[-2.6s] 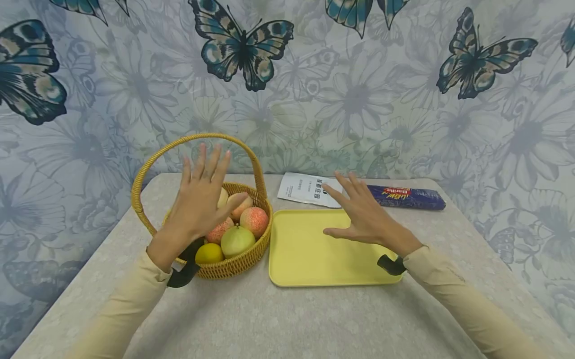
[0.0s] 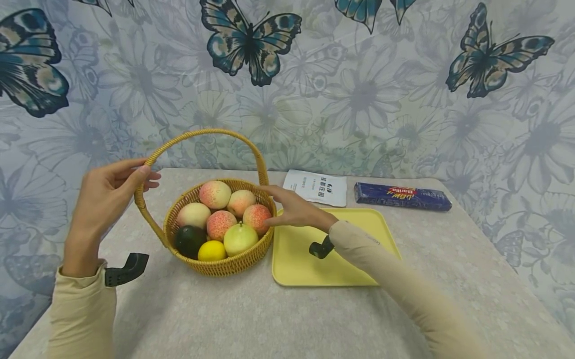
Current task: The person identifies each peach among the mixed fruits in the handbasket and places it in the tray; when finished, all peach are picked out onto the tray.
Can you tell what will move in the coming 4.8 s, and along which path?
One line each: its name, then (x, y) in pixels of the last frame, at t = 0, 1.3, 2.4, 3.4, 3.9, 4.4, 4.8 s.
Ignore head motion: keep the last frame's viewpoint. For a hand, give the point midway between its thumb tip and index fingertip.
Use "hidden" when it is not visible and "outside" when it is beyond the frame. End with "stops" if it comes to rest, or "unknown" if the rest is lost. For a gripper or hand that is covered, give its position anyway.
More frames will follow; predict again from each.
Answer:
red-blushed peach: (257, 218) (257, 217) (257, 218) (260, 209) (263, 205) (270, 202) (277, 203)
right hand: (252, 205) (246, 215) (246, 215) (248, 204) (251, 200) (260, 197) (268, 197)

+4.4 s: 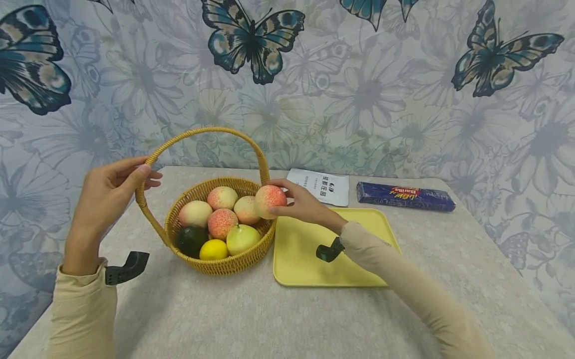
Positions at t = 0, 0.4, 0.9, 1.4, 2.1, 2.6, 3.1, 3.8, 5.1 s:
red-blushed peach: (270, 201) (277, 203) (289, 204) (297, 209) (300, 216) (299, 219) stops
right hand: (261, 196) (268, 196) (279, 198) (287, 202) (290, 211) (290, 212) (289, 212) (288, 207) (251, 195)

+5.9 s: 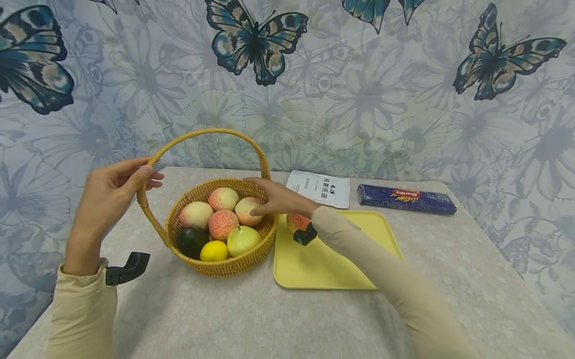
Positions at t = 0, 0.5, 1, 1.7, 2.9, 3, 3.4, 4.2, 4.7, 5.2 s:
pale pink-speckled peach: (249, 211) (249, 211) (249, 212) (249, 213) (248, 210) (248, 209) (251, 204) (261, 201) (270, 202) (282, 198)
right hand: (240, 196) (238, 200) (236, 207) (239, 213) (235, 210) (236, 208) (238, 202) (252, 198) (261, 197) (272, 193)

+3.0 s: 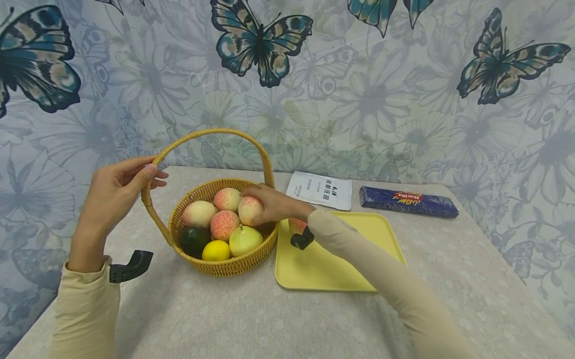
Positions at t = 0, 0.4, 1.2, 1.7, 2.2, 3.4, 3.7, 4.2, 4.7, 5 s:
pale pink-speckled peach: (252, 210) (254, 206) (265, 203) (273, 204) (286, 200) (319, 197) (325, 196) (330, 198) (335, 201) (339, 203)
right hand: (239, 209) (242, 203) (255, 200) (265, 199) (276, 195) (309, 191) (316, 191) (320, 192) (325, 196) (329, 198)

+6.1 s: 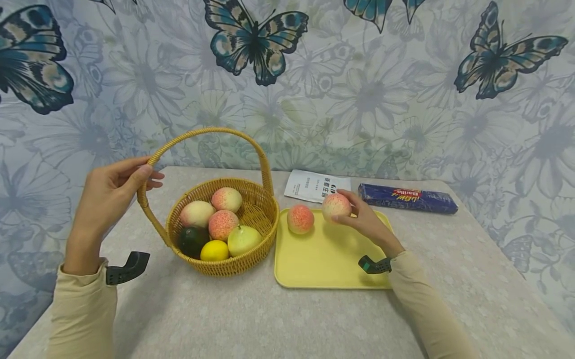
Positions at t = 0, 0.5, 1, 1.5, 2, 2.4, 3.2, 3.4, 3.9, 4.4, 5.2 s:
pale pink-speckled peach: (336, 208) (335, 210) (335, 213) (334, 215) (334, 217) (334, 218) stops
right hand: (327, 203) (326, 207) (326, 210) (325, 211) (325, 213) (324, 214) stops

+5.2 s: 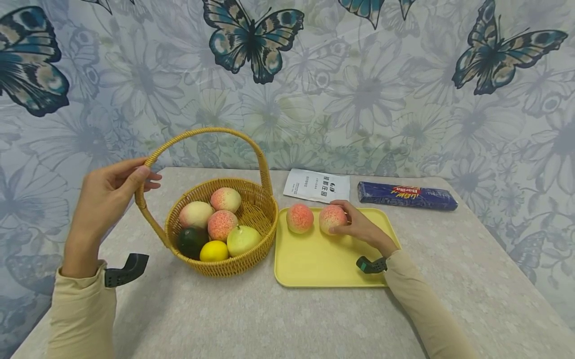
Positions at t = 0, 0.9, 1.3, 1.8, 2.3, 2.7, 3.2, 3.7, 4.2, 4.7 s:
right hand: (322, 217) (325, 211) (324, 204) (306, 193) (279, 189) (262, 189) (239, 196) (225, 206) (217, 214) (216, 214)

